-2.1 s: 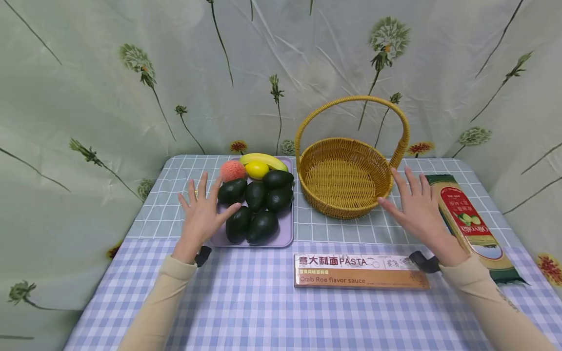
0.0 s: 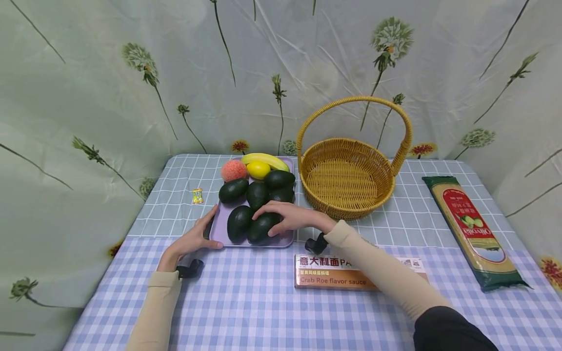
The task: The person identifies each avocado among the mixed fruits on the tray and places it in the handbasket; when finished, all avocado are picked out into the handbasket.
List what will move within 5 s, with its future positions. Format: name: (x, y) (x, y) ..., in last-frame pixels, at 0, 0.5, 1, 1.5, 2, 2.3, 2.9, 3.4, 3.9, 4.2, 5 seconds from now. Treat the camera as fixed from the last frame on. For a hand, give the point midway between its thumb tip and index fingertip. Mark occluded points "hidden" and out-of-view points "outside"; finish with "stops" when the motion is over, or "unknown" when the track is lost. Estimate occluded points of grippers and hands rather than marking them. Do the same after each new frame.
dark green avocado: (263, 228) (294, 201) (331, 171) (331, 160) stops
dark green avocado: (240, 224) (240, 224) (240, 224) (240, 224) (240, 224) (240, 224) (240, 224) (240, 224) (241, 224) (240, 225) (284, 192)
right hand: (258, 228) (291, 200) (329, 168) (328, 156) (329, 156) (331, 158) (304, 176) (255, 210) (232, 217) (228, 220) (279, 189)

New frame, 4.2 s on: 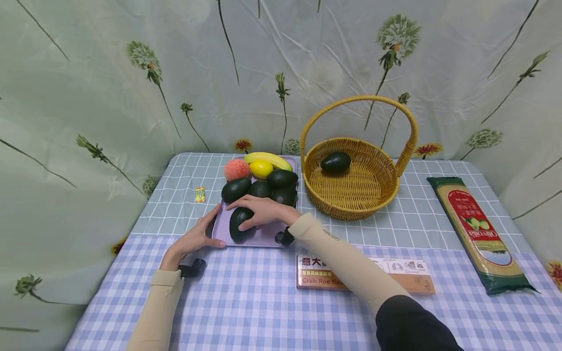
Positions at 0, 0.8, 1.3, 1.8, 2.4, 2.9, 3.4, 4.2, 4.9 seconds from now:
dark green avocado: (242, 224) (287, 191) (360, 170) (363, 165) (360, 166) (361, 176) stops
right hand: (230, 220) (282, 189) (356, 164) (360, 159) (360, 159) (362, 164) (331, 172) (279, 195) (274, 199)

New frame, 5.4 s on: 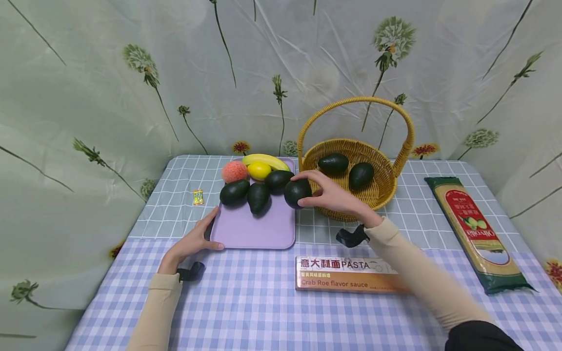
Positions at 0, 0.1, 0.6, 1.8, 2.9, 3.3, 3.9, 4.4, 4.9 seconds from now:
dark green avocado: (298, 193) (307, 187) (335, 175) (318, 174) stops
dark green avocado: (258, 198) (258, 198) (258, 198) (258, 198) (258, 198) (258, 198) (258, 198) (261, 202) (281, 194)
right hand: (293, 192) (303, 187) (333, 174) (317, 171) (276, 197) (263, 194) (250, 194) (252, 199) (275, 191)

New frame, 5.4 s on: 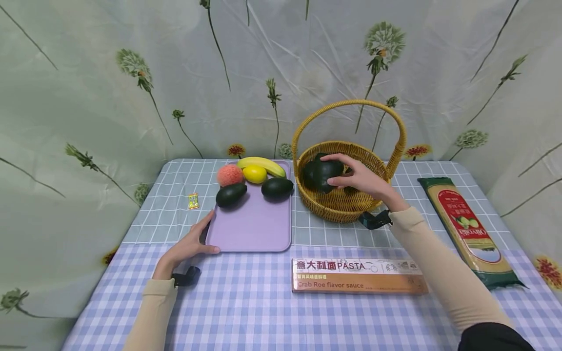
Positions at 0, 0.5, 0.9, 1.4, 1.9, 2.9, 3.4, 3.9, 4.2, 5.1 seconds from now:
dark green avocado: (327, 175) (345, 178) (338, 180) (334, 184) stops
dark green avocado: (231, 195) (231, 195) (231, 195) (231, 195) (231, 195) (231, 195) (231, 197) (244, 187) (281, 186) (363, 186)
right hand: (323, 170) (339, 172) (334, 174) (335, 176) (301, 183) (232, 190) (224, 194) (239, 184) (282, 179) (360, 182)

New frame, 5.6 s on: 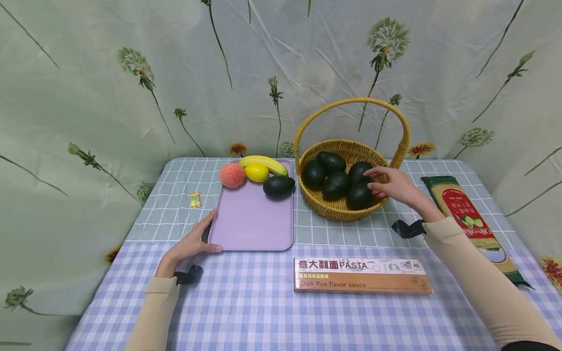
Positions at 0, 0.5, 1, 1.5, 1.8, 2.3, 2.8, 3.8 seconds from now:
right hand: (364, 181) (334, 183) (288, 187) (268, 185) (263, 186) stops

